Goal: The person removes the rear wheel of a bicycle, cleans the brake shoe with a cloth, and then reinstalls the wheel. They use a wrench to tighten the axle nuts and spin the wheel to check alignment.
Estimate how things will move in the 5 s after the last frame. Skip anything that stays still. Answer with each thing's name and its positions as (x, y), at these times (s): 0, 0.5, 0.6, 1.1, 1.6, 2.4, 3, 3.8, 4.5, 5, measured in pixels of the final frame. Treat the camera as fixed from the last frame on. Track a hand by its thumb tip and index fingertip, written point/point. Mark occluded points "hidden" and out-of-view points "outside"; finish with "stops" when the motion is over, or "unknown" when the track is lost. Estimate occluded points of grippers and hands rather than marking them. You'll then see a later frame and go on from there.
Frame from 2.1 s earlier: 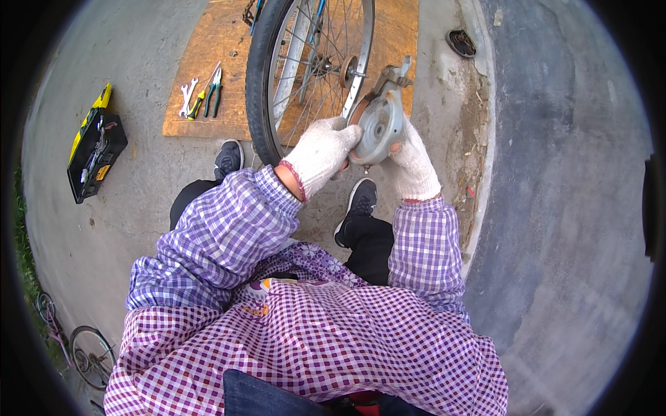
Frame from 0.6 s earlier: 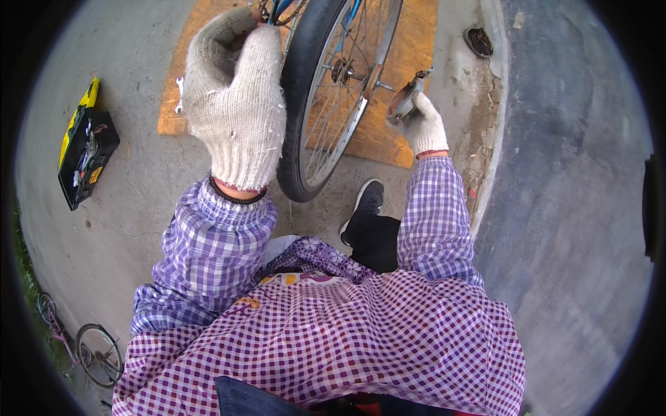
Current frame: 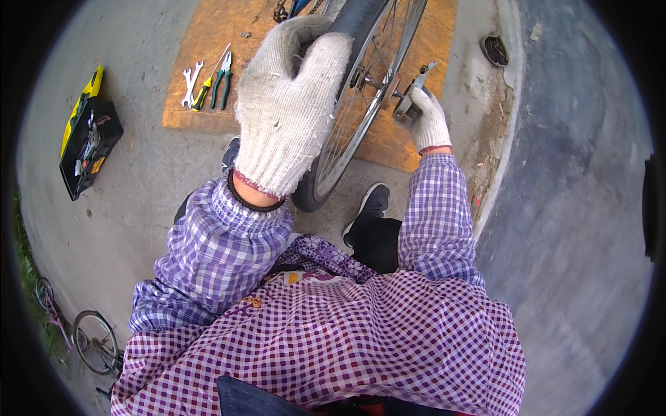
round silver band brake housing: (410, 98) (412, 99) (411, 101) (413, 107) (423, 105) (406, 101) (403, 94) (401, 87) (393, 84) (390, 86)
bicycle wheel with black tire: (359, 77) (327, 87) (307, 95) (282, 104) (282, 106) (279, 106) (321, 84) (476, 65) (478, 68) (469, 69)
left hand: (340, 42)/(325, 30) (323, 55)/(307, 40) (306, 59)/(292, 45) (287, 66)/(284, 59) (288, 75)/(290, 69) (276, 71)/(284, 63) (322, 58)/(309, 42) (456, 22)/(413, 7) (454, 25)/(415, 10) (441, 30)/(405, 15)
right hand: (415, 89)/(410, 84) (414, 95)/(405, 88) (407, 97)/(396, 90) (397, 104)/(387, 93) (394, 108)/(389, 96) (376, 96)/(384, 90) (387, 90)/(393, 85) (439, 86)/(439, 83) (436, 94)/(437, 89) (439, 87)/(438, 83)

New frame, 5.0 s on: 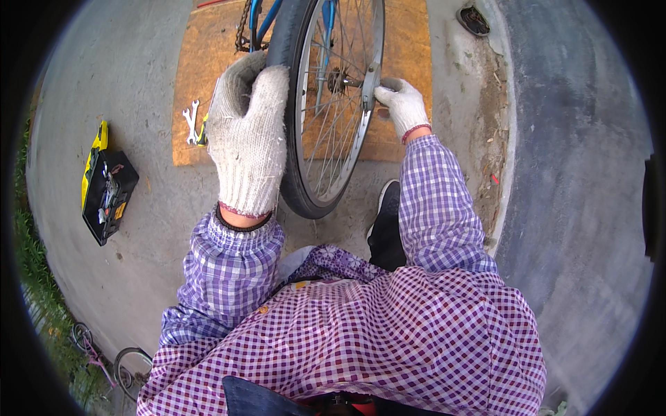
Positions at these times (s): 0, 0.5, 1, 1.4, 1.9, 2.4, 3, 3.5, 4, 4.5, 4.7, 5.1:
round silver band brake housing: (369, 88) (380, 90) (346, 69) stops
bicycle wheel with black tire: (337, 81) (352, 78) (312, 67) stops
left hand: (275, 68)/(265, 60) (343, 32)/(321, 28) (298, 31)/(281, 29) (164, 35)/(175, 47) (77, 113)/(76, 126) (74, 130)/(77, 136) (85, 132)/(91, 131) (121, 151)/(121, 143) (82, 117)/(87, 106) (78, 116)/(83, 109) (73, 125)/(76, 117) (77, 129)/(82, 124)
right hand: (378, 89)/(382, 83) (399, 82)/(404, 80) (406, 77)/(412, 78) (403, 42)/(413, 50) (301, 36)/(322, 36) (276, 42)/(296, 43) (261, 33)/(283, 19) (383, 79)/(396, 62) (359, 64)/(372, 44) (274, 46)/(314, 29) (274, 74)/(309, 54) (305, 81)/(339, 67)

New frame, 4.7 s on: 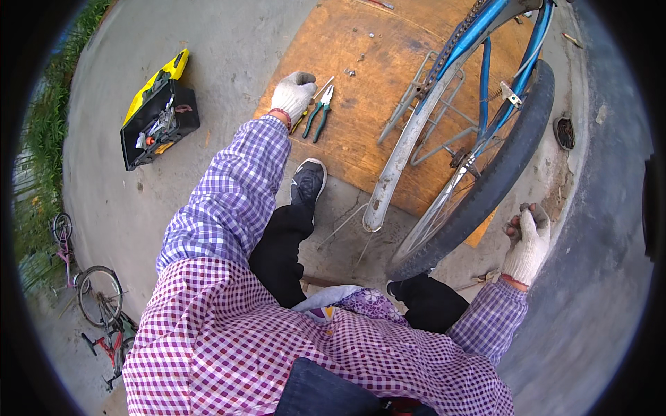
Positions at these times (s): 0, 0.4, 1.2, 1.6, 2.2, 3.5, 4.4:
left hand: (312, 86)/(310, 81) (306, 91)/(305, 89) (214, 142)/(222, 135) (207, 311)/(208, 306) (206, 306)/(207, 298) (176, 230)/(181, 230) (184, 215)/(188, 209)
right hand: (528, 210)/(531, 205) (535, 219)/(537, 215) (574, 339)/(580, 319) (558, 307)/(562, 294) (557, 280)/(560, 274) (553, 326)/(562, 314) (522, 274)/(534, 274)

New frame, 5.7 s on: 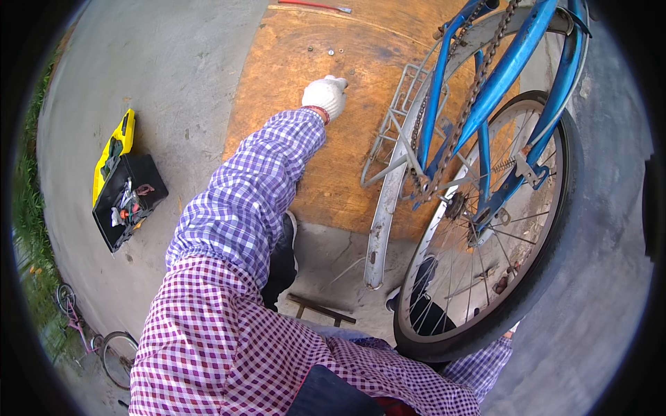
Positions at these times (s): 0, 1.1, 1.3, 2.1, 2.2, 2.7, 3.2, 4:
bicycle wheel with black tire: (481, 224) (481, 224) (481, 224) (481, 224) (481, 224) (481, 224) (481, 224) outside
small metal axle nut: (344, 81) (381, 123) hidden hidden hidden (500, 366) outside hidden
left hand: (344, 93)/(342, 85) (381, 127)/(378, 123) (371, 119)/(367, 116) (479, 175)/(478, 172) (495, 191)/(494, 188) (495, 368)/(497, 366) outside outside
right hand: (515, 274)/(520, 267) (483, 205)/(486, 202) (480, 202)/(483, 199) (515, 237)/(514, 235) (518, 238)/(517, 236) (502, 365)/(499, 363) outside outside

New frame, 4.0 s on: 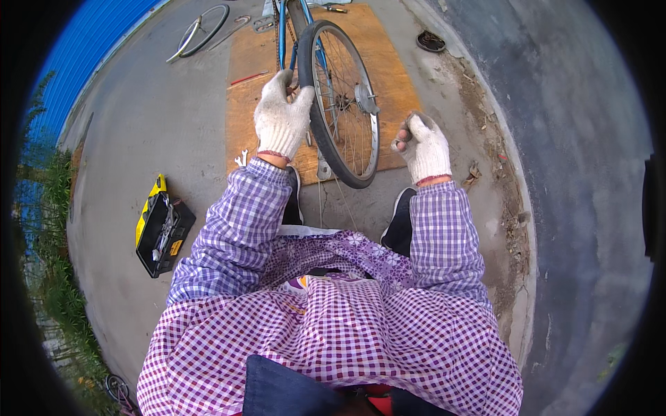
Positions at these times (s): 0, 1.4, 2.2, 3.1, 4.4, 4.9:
round silver band brake housing: (364, 99) (364, 99) (364, 99) (364, 99) (382, 61) hidden
bicycle wheel with black tire: (340, 103) (381, 43) (380, 43) (379, 43) (392, 81) (388, 77)
left hand: (308, 89)/(288, 75) (386, 49)/(375, 36) (384, 50)/(374, 38) (384, 49)/(374, 37) (364, 69)/(361, 72) (374, 72)/(373, 79)
right hand: (412, 115)/(408, 112) (409, 75)/(408, 77) (408, 77)/(407, 77) (407, 76)/(407, 77) (402, 82)/(401, 85) (406, 77)/(404, 79)

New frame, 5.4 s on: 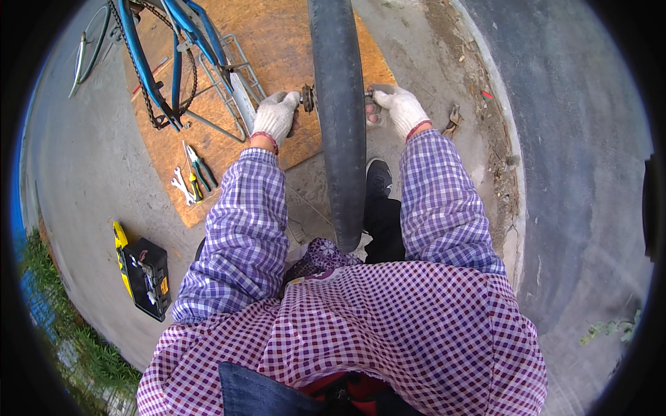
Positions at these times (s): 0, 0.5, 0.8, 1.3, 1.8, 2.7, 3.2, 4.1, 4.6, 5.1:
round silver band brake housing: hidden hidden hidden hidden hidden hidden hidden (216, 127) (362, 95) (374, 91)
bicycle wheel with black tire: (339, 100) (339, 97) (336, 96) (334, 95) (334, 96) (344, 95) (306, 95) (243, 113) (332, 94) (334, 89)
left hand: (290, 92)/(297, 102) (290, 90)/(297, 100) (292, 90)/(298, 98) (292, 89)/(297, 99) (293, 90)/(298, 99) (295, 88)/(301, 96) (255, 99)/(255, 105) (189, 123)/(199, 126) (305, 88)/(306, 99) (310, 87)/(308, 90)
right hand: (377, 91)/(370, 88) (375, 90)/(371, 85) (376, 91)/(372, 86) (377, 91)/(371, 89) (377, 89)/(372, 93) (381, 76)/(376, 89) (339, 86)/(334, 92) (285, 90)/(284, 97) (384, 81)/(378, 92) (407, 71)/(395, 91)

